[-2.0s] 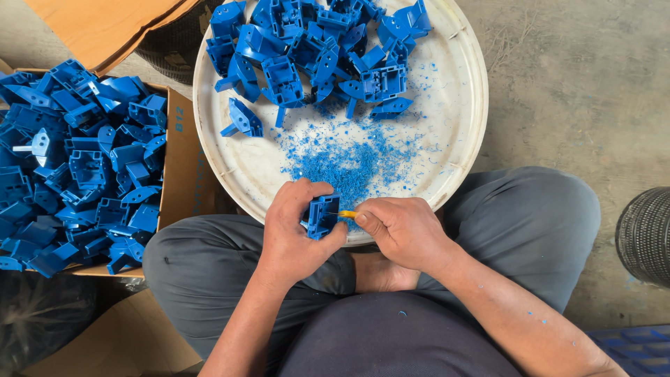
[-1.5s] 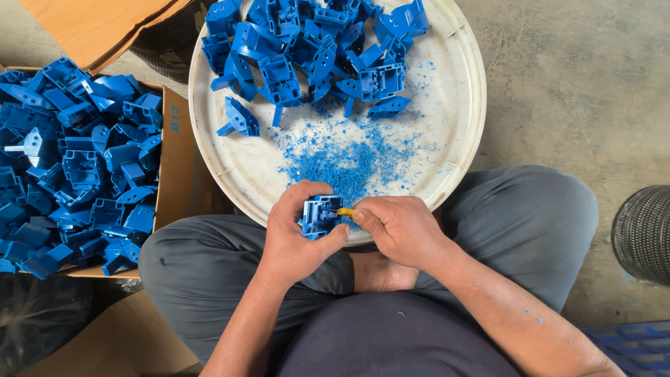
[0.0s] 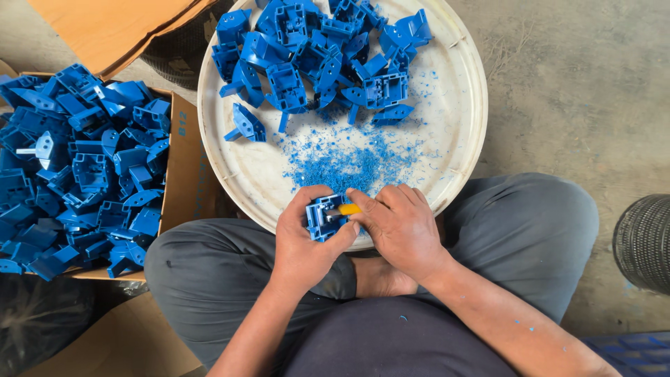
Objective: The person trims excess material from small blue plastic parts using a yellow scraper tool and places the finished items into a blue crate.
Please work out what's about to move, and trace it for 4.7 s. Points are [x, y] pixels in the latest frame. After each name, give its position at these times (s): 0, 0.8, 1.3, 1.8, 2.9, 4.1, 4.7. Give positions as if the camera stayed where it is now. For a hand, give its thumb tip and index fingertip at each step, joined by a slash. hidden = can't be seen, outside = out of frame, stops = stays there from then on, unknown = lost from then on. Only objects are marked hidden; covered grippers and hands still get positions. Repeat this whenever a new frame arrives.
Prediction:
right hand: [355, 222]/[351, 194] [357, 213]/[364, 222] [356, 215]/[361, 220] [355, 218]/[358, 224] [358, 221]/[355, 204] [360, 222]/[352, 200] [358, 223]/[352, 206]

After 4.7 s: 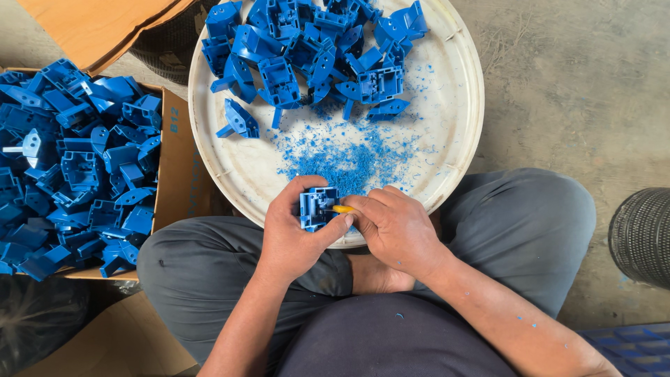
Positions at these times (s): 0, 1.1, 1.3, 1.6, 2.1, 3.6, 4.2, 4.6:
left hand: [350, 221]/[330, 191] [353, 222]/[335, 191] [353, 223]/[334, 191] [354, 222]/[335, 189] [354, 222]/[333, 191] [350, 232]/[341, 194] [349, 239]/[345, 194] [345, 241]/[342, 198]
right hand: [354, 218]/[347, 202] [353, 220]/[347, 195] [353, 219]/[347, 196] [354, 220]/[347, 197] [352, 219]/[347, 197] [356, 229]/[352, 211] [355, 222]/[356, 208] [353, 231]/[352, 215]

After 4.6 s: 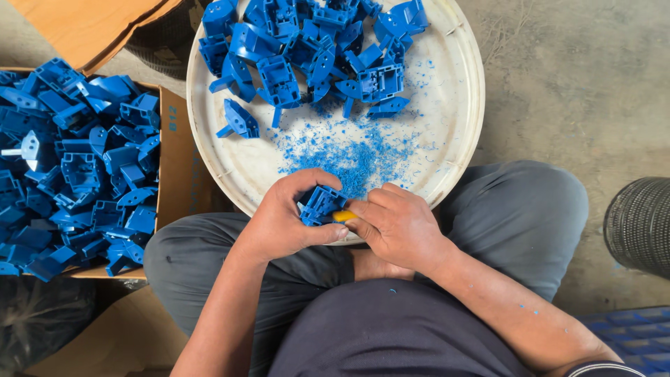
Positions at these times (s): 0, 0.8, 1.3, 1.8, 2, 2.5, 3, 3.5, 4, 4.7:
yellow utility knife: [344, 216] [347, 211] [346, 211] [346, 214] [346, 214] [346, 210] [350, 215] [349, 215] [348, 211] [392, 188]
blue plastic housing part: [321, 205] [322, 204] [322, 204] [320, 209] [319, 210] [320, 209] [323, 211] [328, 215] [327, 216] [361, 196]
left hand: [343, 235]/[340, 193] [346, 235]/[341, 195] [351, 231]/[342, 189] [349, 236]/[338, 196] [347, 238]/[340, 199] [351, 230]/[336, 195] [350, 235]/[338, 197] [354, 239]/[345, 201] [358, 237]/[343, 204] [360, 225]/[353, 177]
right hand: [351, 225]/[351, 209] [348, 223]/[351, 203] [351, 222]/[352, 204] [351, 224]/[349, 206] [348, 225]/[348, 206] [350, 221]/[349, 201] [354, 221]/[354, 214] [352, 219]/[359, 215] [353, 214]/[360, 213] [366, 196]/[366, 169]

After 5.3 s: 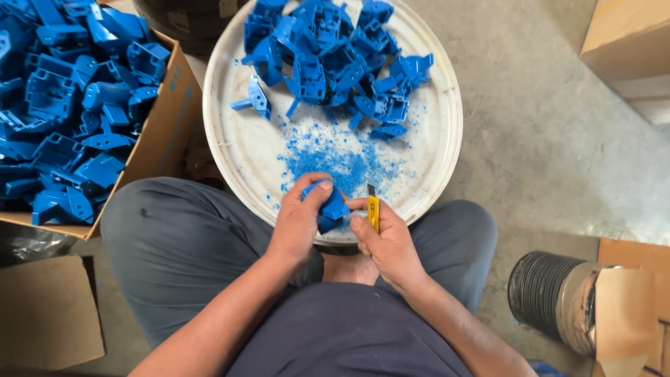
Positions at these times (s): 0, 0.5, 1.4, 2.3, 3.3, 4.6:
yellow utility knife: [373, 210] [365, 215] [351, 218] [361, 211] [369, 200] [349, 210]
blue plastic housing part: [328, 205] [321, 208] [315, 206] [275, 181] hidden hidden
blue plastic housing part: [256, 98] [256, 98] [256, 98] [256, 98] [244, 80] [330, 221]
left hand: [328, 185]/[335, 181] [332, 196]/[331, 189] [329, 202]/[323, 185] [299, 177]/[279, 161] [259, 94]/[229, 65] [320, 218]/[327, 201]
right hand: [353, 220]/[348, 205] [340, 238]/[347, 224] [357, 220]/[356, 226] [352, 217]/[350, 211] [356, 198]/[350, 204] [339, 216]/[346, 207]

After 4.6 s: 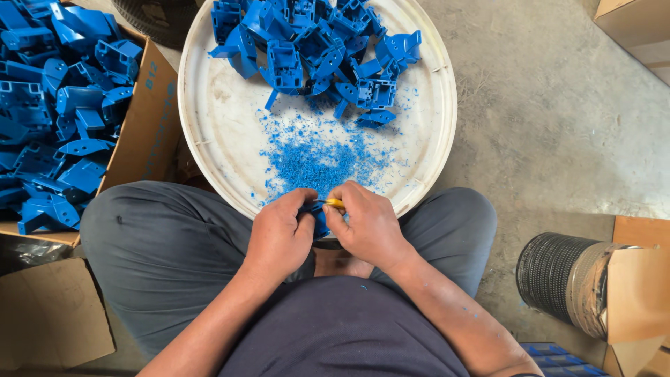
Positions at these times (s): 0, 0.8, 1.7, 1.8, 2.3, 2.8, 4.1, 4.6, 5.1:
yellow utility knife: [335, 203] [346, 204] [333, 228] [331, 229] [330, 232] [331, 229] [335, 234] [336, 234] [335, 242]
blue plastic housing part: [317, 216] [308, 211] [313, 234] [313, 234] [314, 234] [315, 232] [317, 228] stops
left hand: [307, 213]/[313, 195] [294, 186]/[303, 186] [317, 193]/[316, 195] [317, 193]/[316, 195] [318, 192]/[317, 193] [320, 192]/[319, 192] [321, 188]/[319, 189] stops
right hand: [326, 210]/[333, 201] [347, 210]/[335, 198] [304, 268]/[327, 228] [305, 268]/[329, 230] [302, 262]/[338, 238] [301, 264]/[330, 228] [305, 256]/[344, 240] [305, 255]/[342, 241] [306, 253]/[343, 246]

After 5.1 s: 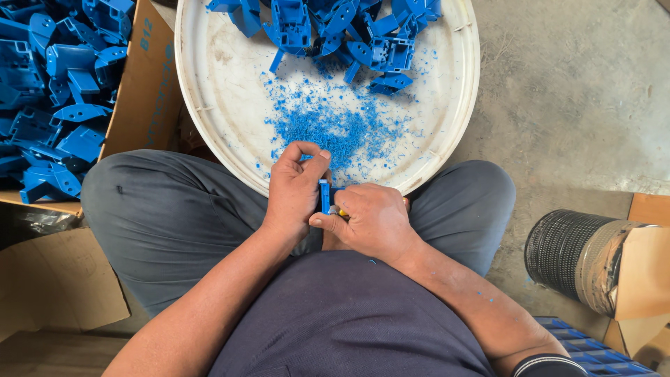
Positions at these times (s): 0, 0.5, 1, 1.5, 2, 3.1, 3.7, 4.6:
yellow utility knife: [342, 213] [357, 187] [352, 186] [350, 188] [351, 190] [353, 188] [350, 188] [337, 190]
blue plastic housing part: [323, 196] [326, 193] [329, 193] [330, 194] [333, 193] [322, 182] [324, 174] [323, 191]
left hand: [327, 154]/[324, 156] [311, 153]/[323, 175] [321, 159]/[319, 181] [324, 161]/[323, 184] [328, 160]/[322, 188] [310, 154]/[318, 169] [327, 173]/[322, 175] [316, 156]/[321, 180]
right hand: [311, 224]/[350, 218] [331, 201]/[347, 188] [317, 228]/[350, 189] [316, 229]/[349, 190] [316, 230]/[351, 193] [326, 200]/[353, 200] [326, 195]/[352, 197] [343, 192]/[336, 185]

